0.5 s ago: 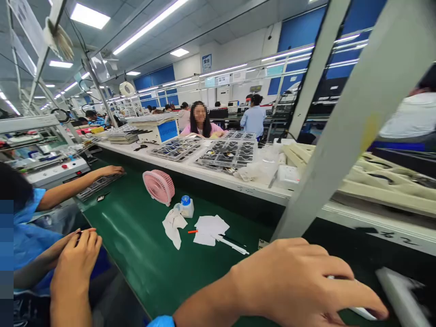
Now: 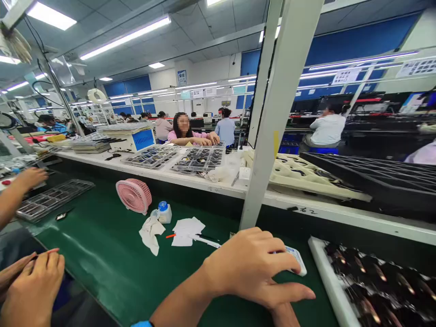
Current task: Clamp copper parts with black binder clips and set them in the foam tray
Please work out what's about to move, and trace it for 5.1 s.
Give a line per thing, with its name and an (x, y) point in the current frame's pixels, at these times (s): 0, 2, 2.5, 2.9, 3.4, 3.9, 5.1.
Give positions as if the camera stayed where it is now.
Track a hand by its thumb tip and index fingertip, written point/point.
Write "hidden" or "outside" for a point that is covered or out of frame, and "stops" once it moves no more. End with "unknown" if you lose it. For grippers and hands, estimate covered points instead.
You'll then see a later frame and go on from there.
copper part: hidden hidden hidden hidden hidden (152, 280) (234, 267)
black binder clip: hidden (250, 271) (250, 271) (251, 271) (251, 271) (247, 271) (242, 280)
left hand: (327, 309)/(292, 276) (254, 272)/(251, 274) (224, 286)/(212, 309) (248, 318)/(219, 325) (251, 298)/(237, 312) (252, 317)/outside (232, 266)/(228, 257)
right hand: (258, 271)/(255, 266) (257, 279)/(264, 297) unknown

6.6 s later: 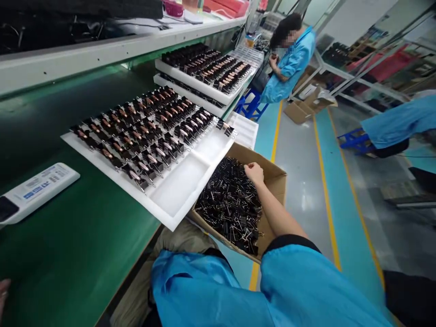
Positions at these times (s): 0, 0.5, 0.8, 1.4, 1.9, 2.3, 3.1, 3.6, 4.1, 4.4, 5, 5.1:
copper part: hidden hidden (31, 243) outside (3, 275) (20, 270) (199, 135) (221, 130) (212, 134) (212, 134) hidden hidden
black binder clip: hidden hidden (35, 262) (4, 270) (15, 271) (24, 270) (195, 131) (216, 127) (208, 133) (208, 133) hidden hidden
black binder clip: hidden hidden hidden outside (32, 257) (39, 253) (205, 141) (226, 133) (214, 137) (214, 137) hidden hidden
right hand: (252, 162)/(253, 165) (246, 171)/(248, 174) unknown

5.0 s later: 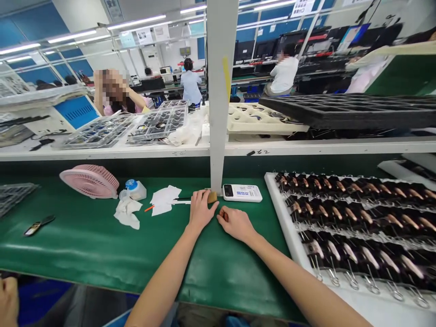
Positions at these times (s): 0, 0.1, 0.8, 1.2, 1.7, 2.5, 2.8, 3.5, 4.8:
left hand: (215, 202)/(211, 191) (215, 201)/(211, 192) (216, 201)/(213, 194) (213, 200)/(213, 195) (208, 196)/(209, 192) (206, 198)/(208, 190) (206, 197)/(210, 191) (209, 200)/(213, 196) (170, 223)/(162, 220)

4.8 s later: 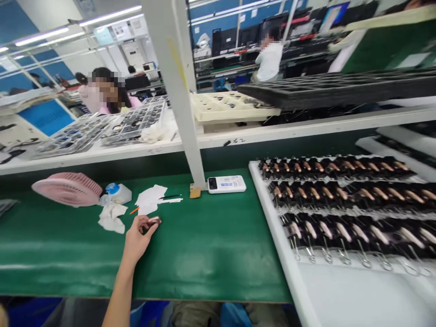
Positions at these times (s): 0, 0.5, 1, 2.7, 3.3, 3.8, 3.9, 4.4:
copper part: (155, 222) (225, 204) (216, 203) (213, 196) (215, 198) (221, 203) (224, 208) (224, 218)
black binder clip: hidden hidden (291, 237) (208, 204) (210, 207) (215, 212) (220, 217) (213, 218)
black binder clip: hidden hidden hidden hidden hidden outside outside (229, 206)
left hand: (157, 222)/(150, 220) (228, 206)/(227, 200) (216, 202)/(221, 199) (213, 193)/(210, 195) (218, 195)/(214, 197) (224, 203)/(222, 201) (229, 212)/(228, 208) (231, 224)/(232, 217)

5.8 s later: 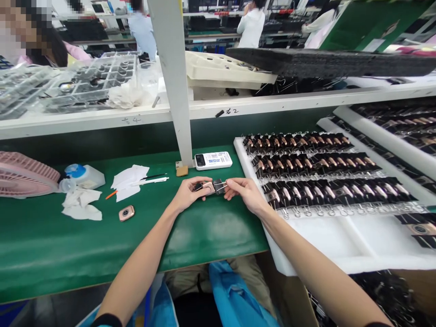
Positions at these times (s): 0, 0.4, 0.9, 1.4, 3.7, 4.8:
copper part: (208, 188) (207, 189) (257, 204) (433, 226) (417, 227) (417, 227)
black binder clip: (198, 187) (197, 188) (244, 196) (420, 213) (402, 217) (402, 217)
black binder clip: (219, 187) (216, 188) (269, 210) outside (427, 239) (427, 239)
copper part: (127, 213) (127, 213) hidden hidden (196, 181) (202, 187)
left hand: (212, 190)/(213, 181) (213, 191)/(214, 182) (210, 185)/(215, 175) (210, 184)/(213, 178) (198, 181)/(196, 172) (207, 185)/(206, 179)
right hand: (226, 181)/(224, 189) (223, 182)/(223, 188) (274, 209)/(269, 206) outside unknown

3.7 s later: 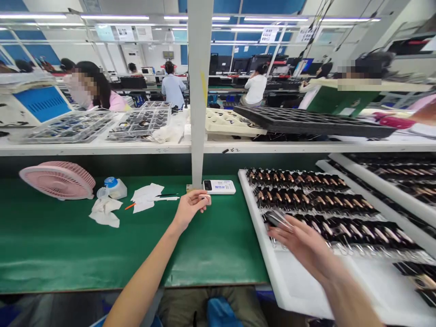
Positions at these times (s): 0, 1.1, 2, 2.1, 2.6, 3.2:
copper part: (205, 199) (210, 207) (217, 202) (216, 202) (221, 221) (218, 217)
black binder clip: hidden (220, 214) (199, 210) (199, 210) (208, 225) (209, 219)
black binder clip: hidden hidden hidden hidden (336, 247) (220, 208)
left hand: (207, 199)/(205, 193) (214, 205)/(212, 200) (219, 204)/(215, 198) (218, 204)/(215, 197) (227, 224)/(228, 217) (219, 218)/(220, 213)

